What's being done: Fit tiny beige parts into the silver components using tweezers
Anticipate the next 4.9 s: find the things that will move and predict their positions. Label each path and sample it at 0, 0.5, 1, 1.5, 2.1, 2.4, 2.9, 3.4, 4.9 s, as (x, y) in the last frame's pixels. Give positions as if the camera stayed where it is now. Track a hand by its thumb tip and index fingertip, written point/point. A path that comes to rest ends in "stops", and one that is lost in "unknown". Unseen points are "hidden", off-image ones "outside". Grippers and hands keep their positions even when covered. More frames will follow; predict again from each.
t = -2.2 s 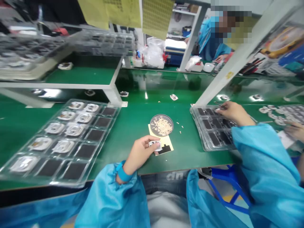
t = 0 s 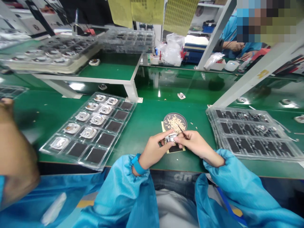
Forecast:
black tweezers: (182, 132) (183, 133) (182, 143) (181, 154) (184, 156) (185, 157) (185, 156) (185, 141) (191, 134)
left hand: (174, 143)/(173, 130) (171, 139)/(176, 131) (174, 144)/(174, 134) (176, 147)/(175, 135) (176, 148)/(175, 137) (177, 148)/(176, 137) (176, 147)/(176, 136) (173, 144)/(174, 133) (173, 143)/(174, 139)
right hand: (173, 139)/(179, 144) (173, 139)/(174, 132) (179, 145)/(173, 142) (183, 145)/(176, 143) (184, 147)/(176, 143) (185, 148)/(178, 143) (186, 147)/(178, 143) (177, 143)/(179, 133) (182, 134)/(180, 134)

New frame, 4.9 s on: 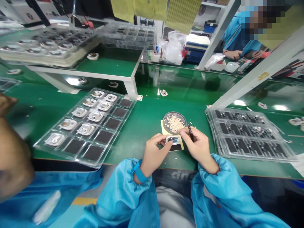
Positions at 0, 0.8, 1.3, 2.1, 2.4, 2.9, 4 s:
black tweezers: (191, 134) (184, 125) (189, 120) (190, 131) (191, 131) (194, 134) (193, 137)
silver-white component housing: (173, 140) (177, 122) (172, 88) stops
silver-white component housing: (163, 93) (163, 93) (162, 91) (172, 143) (172, 141) stops
left hand: (172, 142)/(173, 138) (173, 128)/(177, 124) (169, 93)/(159, 83) (176, 144)/(172, 140) (173, 140)/(170, 138) stops
right hand: (182, 133)/(179, 133) (180, 128)/(179, 124) (184, 119)/(183, 119) (183, 134)/(183, 134) (183, 135)/(183, 134) (187, 137)/(187, 136) (182, 142)/(182, 138)

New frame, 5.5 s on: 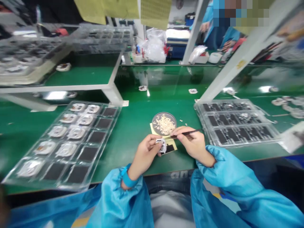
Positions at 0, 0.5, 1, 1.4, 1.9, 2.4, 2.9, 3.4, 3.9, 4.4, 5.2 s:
black tweezers: (183, 134) (233, 99) (233, 102) (208, 127) (175, 135) (177, 136) (177, 136) (173, 138) (176, 137) (174, 134) (173, 120)
silver-white component housing: (161, 146) (160, 147) (154, 152) (154, 147) (158, 145) (159, 144) (160, 145) (160, 145) (162, 143) (159, 142) (160, 118)
small dark circuit board: hidden hidden hidden (192, 128) (162, 143) (163, 142) (162, 143) (164, 143) (164, 142) (162, 141) hidden
left hand: (164, 143)/(161, 140) (165, 145)/(161, 140) (162, 142)/(159, 144) (161, 146)/(161, 137) (162, 151)/(162, 134) (164, 148)/(163, 134) (165, 146)/(163, 134) (166, 145)/(166, 134) (165, 144)/(166, 135) (162, 143)/(164, 135) (159, 118)/(160, 111)
right hand: (177, 137)/(175, 137) (229, 105)/(229, 102) (225, 108)/(230, 106) (197, 129)/(198, 124) (165, 145)/(170, 138) (166, 143)/(172, 141) (166, 143)/(171, 138) (163, 144)/(164, 140) (164, 141)/(166, 140) (164, 140)/(165, 134) (171, 122)/(170, 121)

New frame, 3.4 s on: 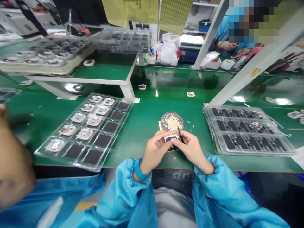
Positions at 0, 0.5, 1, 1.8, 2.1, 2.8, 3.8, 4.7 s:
black tweezers: (181, 136) (184, 135) (182, 133) (183, 119) (191, 119) (197, 121) (190, 131) (187, 140)
silver-white component housing: (171, 138) (174, 136) (170, 136) (173, 115) (164, 107) (141, 89) stops
silver-white component housing: (191, 94) (191, 94) (191, 94) (191, 94) (191, 94) (188, 102) (169, 143) (169, 141)
left hand: (174, 141)/(174, 132) (172, 141)/(174, 133) (170, 139)/(172, 132) (169, 116)/(171, 110) (165, 92)/(162, 87) (181, 109)/(179, 100) (168, 142)/(173, 137) (168, 142)/(172, 137)
right hand: (171, 140)/(172, 137) (172, 138)/(174, 137) (173, 136)/(173, 131) (180, 121)/(179, 120) (187, 118)/(185, 120) (195, 119)/(190, 122) (184, 135)/(184, 133) (180, 144)/(179, 140)

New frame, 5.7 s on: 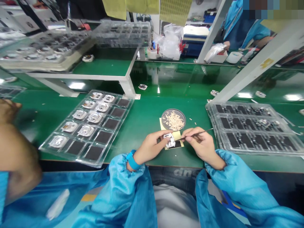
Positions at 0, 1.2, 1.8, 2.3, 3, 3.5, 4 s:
black tweezers: (192, 136) (259, 102) (255, 121) (190, 142) (189, 136) (190, 138) (188, 136)
small dark circuit board: hidden hidden (229, 125) (174, 146) (174, 142) stops
left hand: (170, 138)/(173, 132) (172, 139)/(170, 135) (164, 137)/(169, 132) (172, 135)/(174, 134) (174, 146)/(177, 133) stops
right hand: (187, 138)/(188, 137) (252, 109)/(257, 108) (231, 123)/(233, 118) (178, 145)/(181, 149) (178, 139)/(181, 146) stops

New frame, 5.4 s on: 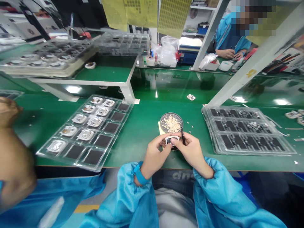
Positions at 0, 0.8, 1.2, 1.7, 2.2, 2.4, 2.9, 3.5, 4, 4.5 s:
black tweezers: (183, 136) (204, 144) (198, 151) (195, 156) (200, 137) (188, 138) (185, 136) (184, 133) (180, 137) (178, 127)
silver-white component housing: (172, 139) (170, 144) (171, 147) (172, 146) (172, 145) (174, 143) (173, 142) (169, 141) (167, 143) (169, 129)
left hand: (171, 143)/(172, 134) (170, 144)/(172, 140) (172, 146)/(174, 142) (173, 146)/(174, 141) (173, 145)/(173, 141) (174, 146)/(176, 140) (173, 146)/(175, 138) (170, 143)/(170, 136) (168, 145)/(172, 135) (170, 131)/(176, 129)
right hand: (171, 140)/(171, 136) (201, 142)/(189, 146) (184, 154)/(182, 150) (181, 158)/(178, 156) (189, 141)/(186, 142) (172, 146)/(176, 140) (172, 143)/(175, 143) (174, 135)/(174, 137) (171, 143)/(171, 142) (176, 131)/(174, 129)

